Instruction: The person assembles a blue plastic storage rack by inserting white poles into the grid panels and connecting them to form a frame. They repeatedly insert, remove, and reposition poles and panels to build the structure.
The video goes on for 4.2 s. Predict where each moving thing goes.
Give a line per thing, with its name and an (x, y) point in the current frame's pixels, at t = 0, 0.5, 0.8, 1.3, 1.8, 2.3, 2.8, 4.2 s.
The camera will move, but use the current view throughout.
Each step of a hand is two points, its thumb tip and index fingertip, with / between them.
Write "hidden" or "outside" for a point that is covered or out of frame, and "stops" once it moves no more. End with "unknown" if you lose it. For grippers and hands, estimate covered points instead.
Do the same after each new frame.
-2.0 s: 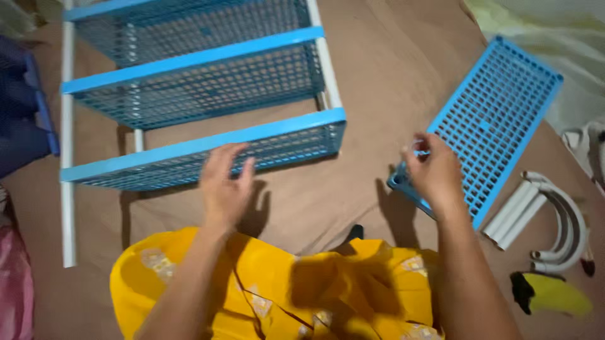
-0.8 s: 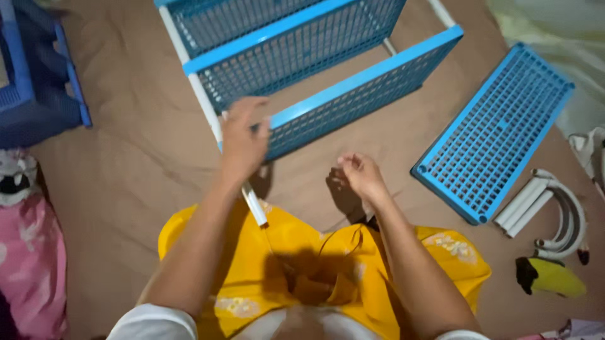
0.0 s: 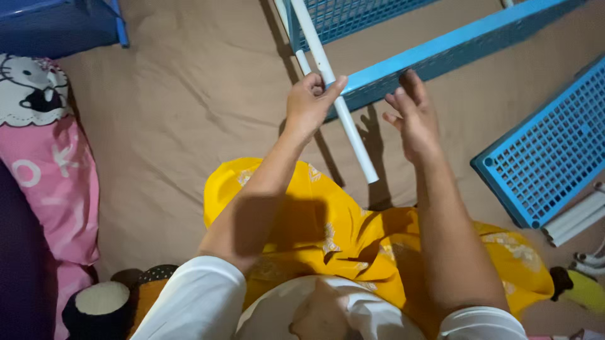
blue plastic shelf rack with white poles: (397, 24) (396, 37) (393, 38) (398, 28) (397, 30) (394, 26) (401, 18) (398, 20)
short straight white pole: (357, 142) (391, 134) (390, 134) (390, 136) (383, 137) (378, 137) (371, 140) (366, 142)
left hand: (344, 81)/(334, 90) (355, 57)/(344, 67) (353, 63)/(337, 66) (352, 66)/(334, 63) (353, 66)/(337, 67) (349, 66)/(336, 70) stops
right hand: (400, 91)/(410, 72) (367, 137)/(365, 151) (362, 130)/(368, 144) (372, 133)/(360, 149) (361, 131)/(362, 152) (357, 129)/(365, 146) (355, 125)/(362, 145) (360, 127)/(355, 154)

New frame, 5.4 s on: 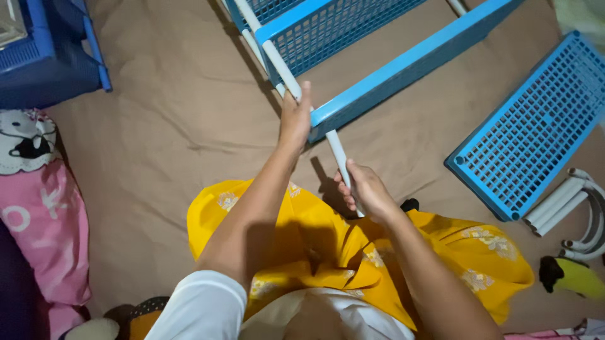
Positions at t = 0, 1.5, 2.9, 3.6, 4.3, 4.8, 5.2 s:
blue plastic shelf rack with white poles: (354, 42) (329, 35) (329, 35) (329, 35) (329, 35) (327, 16) (323, 27)
short straight white pole: (345, 172) (469, 144) (560, 221) (573, 246) stops
left hand: (306, 85)/(299, 88) (464, 121)/(471, 125) (490, 194)/(486, 194) (436, 173)/(432, 161) (255, 136)/(255, 130) (293, 128)/(287, 117) (327, 157)/(318, 149)
right hand: (350, 161)/(338, 180) (511, 187)/(516, 173) (542, 211)/(553, 200) (537, 195)/(555, 189) (386, 192)/(393, 171) (342, 141)/(349, 139) (358, 148)/(362, 145)

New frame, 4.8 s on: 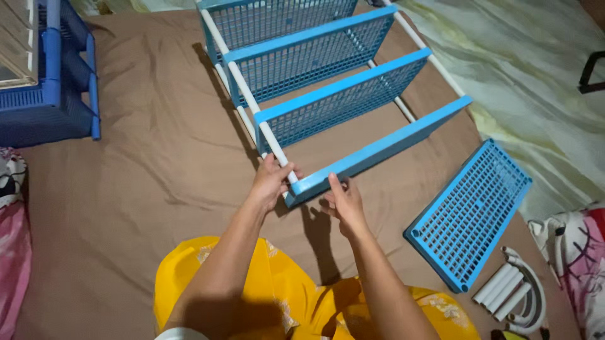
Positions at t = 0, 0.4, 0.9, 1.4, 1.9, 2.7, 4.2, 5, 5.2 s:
blue plastic shelf rack with white poles: (321, 85) (317, 92) (299, 103) (290, 108) (275, 123) (267, 123) (286, 127) stops
left hand: (293, 163)/(287, 155) (319, 190)/(310, 183) (334, 213)/(329, 205) (344, 207)/(338, 189) (341, 210)/(331, 194) (338, 203)/(336, 199) (308, 181)/(321, 131) stops
right hand: (333, 177)/(336, 177) (344, 185)/(346, 183) (360, 187)/(363, 181) (390, 180)/(375, 178) (365, 174)/(374, 168) (360, 185)/(370, 166) (319, 191)/(338, 195) (327, 187)/(339, 186) (328, 186)/(337, 186)

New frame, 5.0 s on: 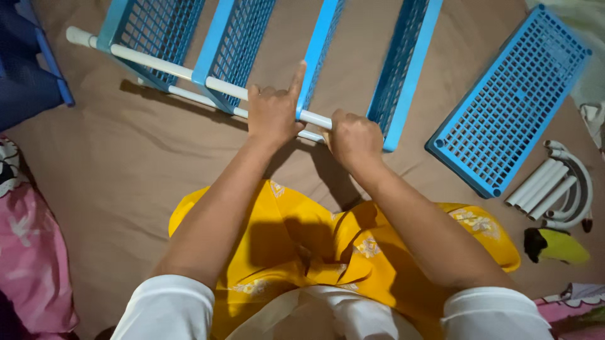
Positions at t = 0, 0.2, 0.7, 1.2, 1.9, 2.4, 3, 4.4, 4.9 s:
blue plastic shelf rack with white poles: (265, 61) (267, 63) (261, 52) (267, 49) (263, 48) (263, 51) (263, 50) (264, 56) (264, 55)
left hand: (299, 124)/(303, 62) (301, 125)/(303, 61) (326, 129)/(327, 77) (368, 127)/(365, 127) (363, 144)/(359, 140) (369, 133)/(363, 132) (372, 130)/(359, 131) (367, 127)/(348, 129) (351, 139)/(346, 133)
right hand: (325, 131)/(339, 127) (326, 130)/(338, 128) (400, 66)/(430, 53) (392, 91)/(411, 70) (392, 92)/(412, 66) (393, 93)/(410, 68) (391, 96)/(407, 71) (384, 107)/(393, 86) (383, 110)/(392, 86)

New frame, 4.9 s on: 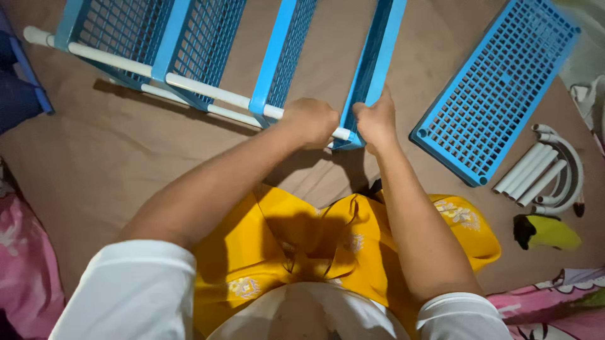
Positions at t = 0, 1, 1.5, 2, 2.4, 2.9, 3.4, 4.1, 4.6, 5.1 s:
blue plastic shelf rack with white poles: (232, 52) (228, 47) (229, 49) (229, 57) (230, 56) (229, 38) (219, 21) outside (284, 5) (273, 24)
left hand: (327, 136)/(322, 131) (336, 124)/(319, 126) (323, 141)/(321, 134) (331, 125)/(320, 125) (324, 132)/(323, 121) (310, 124)/(310, 116) (218, 143)/(175, 122) (174, 96)/(168, 72) (300, 154)/(273, 116) (166, 94)/(115, 67)
right hand: (359, 106)/(367, 81) (356, 107)/(365, 83) (358, 109)/(365, 85) (358, 109)/(362, 87) (359, 108)/(364, 86) (349, 118)/(362, 92) (330, 107)/(368, 85) (303, 130)/(306, 95) (363, 113)/(380, 89) (269, 149)/(268, 136)

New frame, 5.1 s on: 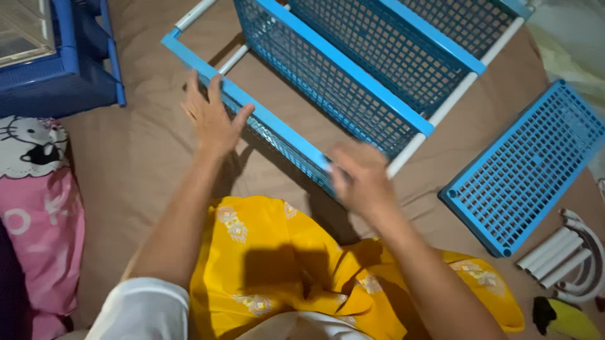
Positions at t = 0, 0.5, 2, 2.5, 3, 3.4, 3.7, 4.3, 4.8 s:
blue plastic shelf rack with white poles: (359, 71) (346, 76) (378, 90) (376, 87) (379, 85) (374, 69) (366, 64) (369, 64) (372, 73)
left hand: (250, 108)/(217, 79) (316, 147)/(260, 117) (271, 142)/(242, 101) (270, 144)/(241, 102) (271, 144)/(242, 106) (273, 146)/(245, 109) (271, 143)/(243, 112) (293, 148)/(260, 119) (303, 153)/(271, 131)
right hand: (334, 170)/(335, 158) (405, 133)/(412, 131) (299, 173)/(310, 167) (304, 164)/(310, 161) (303, 173)/(309, 166) (305, 164)/(303, 156) (336, 154)/(358, 130) (372, 135)/(383, 117) (394, 130)/(413, 116)

